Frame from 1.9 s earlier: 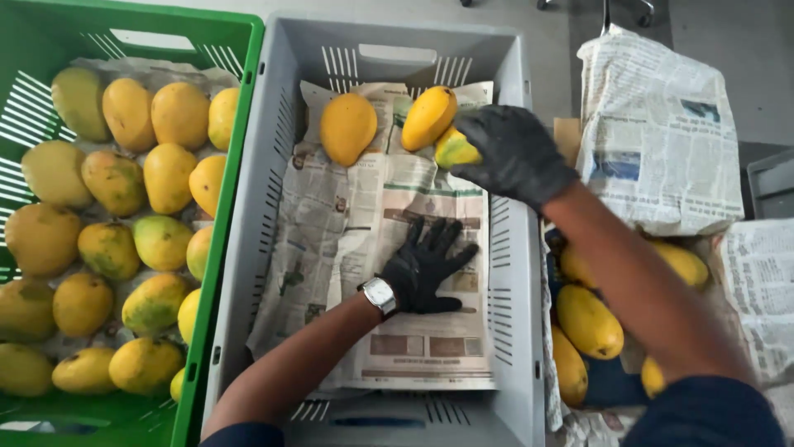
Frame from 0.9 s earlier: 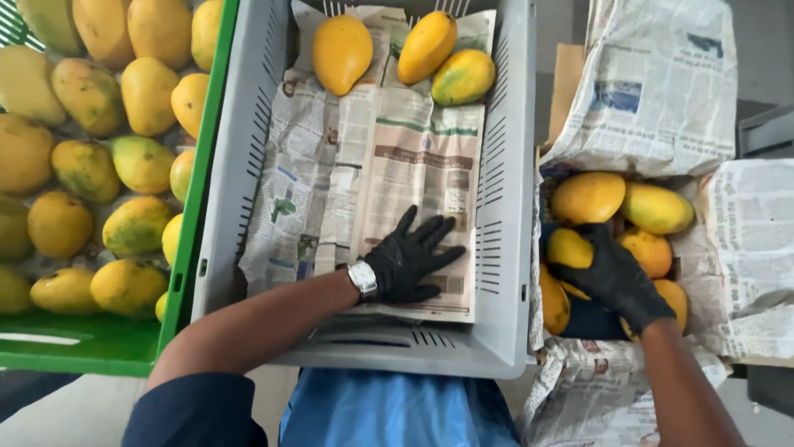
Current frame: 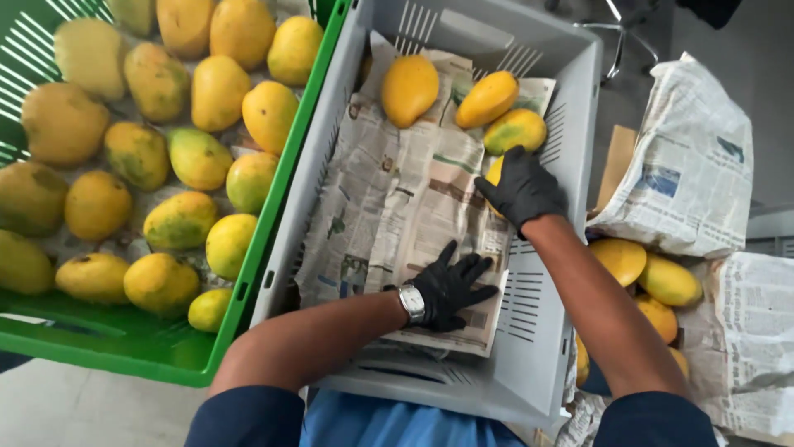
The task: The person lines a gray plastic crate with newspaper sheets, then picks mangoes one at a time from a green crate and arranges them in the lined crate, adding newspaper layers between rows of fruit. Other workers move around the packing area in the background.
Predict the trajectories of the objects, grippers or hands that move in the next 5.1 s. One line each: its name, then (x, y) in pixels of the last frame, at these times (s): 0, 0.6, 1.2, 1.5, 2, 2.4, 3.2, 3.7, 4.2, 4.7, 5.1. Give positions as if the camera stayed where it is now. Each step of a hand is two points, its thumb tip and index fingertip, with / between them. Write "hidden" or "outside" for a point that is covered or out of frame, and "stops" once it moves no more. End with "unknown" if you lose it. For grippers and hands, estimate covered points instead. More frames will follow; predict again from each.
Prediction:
dark-spotted yellow mango: (501, 184) (505, 185) (534, 188) (543, 194) (553, 194) (550, 195) (522, 185) (509, 187) (522, 190) stops
smooth yellow mango: (581, 360) (579, 354) (578, 348) (571, 347) (563, 345) (570, 339) (509, 246) (574, 258) (565, 274) (529, 265) (517, 265)
left hand: (462, 329)/(495, 292) (473, 329)/(506, 290) (510, 293)/(522, 241) (521, 224)/(529, 158) (534, 226)/(532, 158) (509, 231)/(513, 172) (483, 273)/(495, 200) (493, 228)/(485, 197) (498, 249)/(505, 194) (496, 246)/(509, 197) (493, 245)/(507, 197)
right hand: (476, 186)/(505, 159) (485, 203)/(533, 154) (601, 340)/(603, 302) (593, 369)/(579, 307) (580, 358)/(568, 309) (580, 360)/(579, 298) (498, 276)/(507, 211) (627, 262)/(569, 188) (640, 263)/(571, 208) (551, 272)/(561, 220) (532, 254)/(550, 230)

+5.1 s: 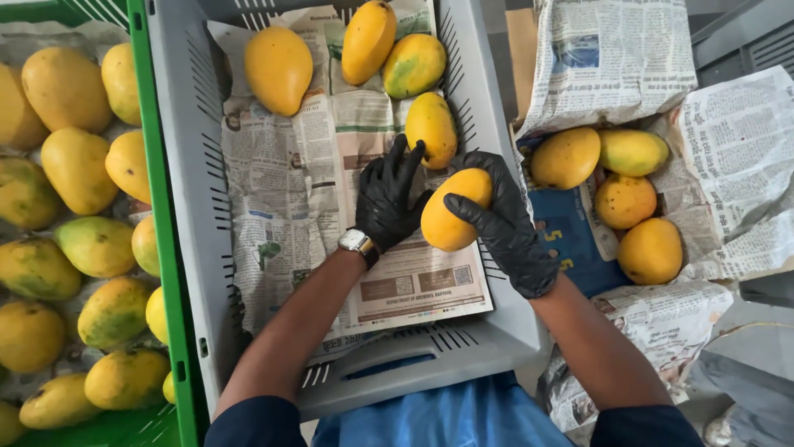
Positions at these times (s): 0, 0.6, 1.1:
smooth yellow mango: (455, 210) (463, 232) (447, 242)
right hand: (453, 201)/(464, 166) (478, 185)/(463, 182) (428, 209)/(437, 197)

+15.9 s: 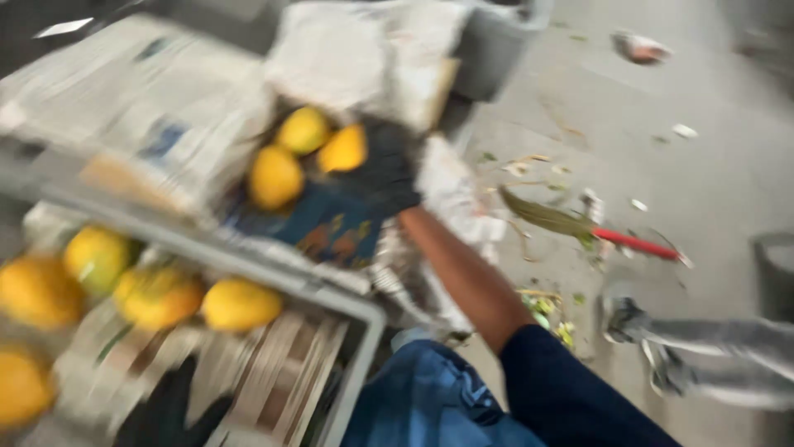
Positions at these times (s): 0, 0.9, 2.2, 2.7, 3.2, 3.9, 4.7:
orange-yellow mango: (345, 149) (282, 354) (324, 335) stops
golden yellow mango: (275, 178) (275, 178) (272, 174) (285, 189) (303, 203) (178, 382) (72, 398)
right hand: (328, 169)/(353, 120) (254, 422)/(189, 389) (265, 204)/(257, 143) (281, 209)/(274, 151) (304, 237)/(283, 184) (199, 436)/(160, 374) outside

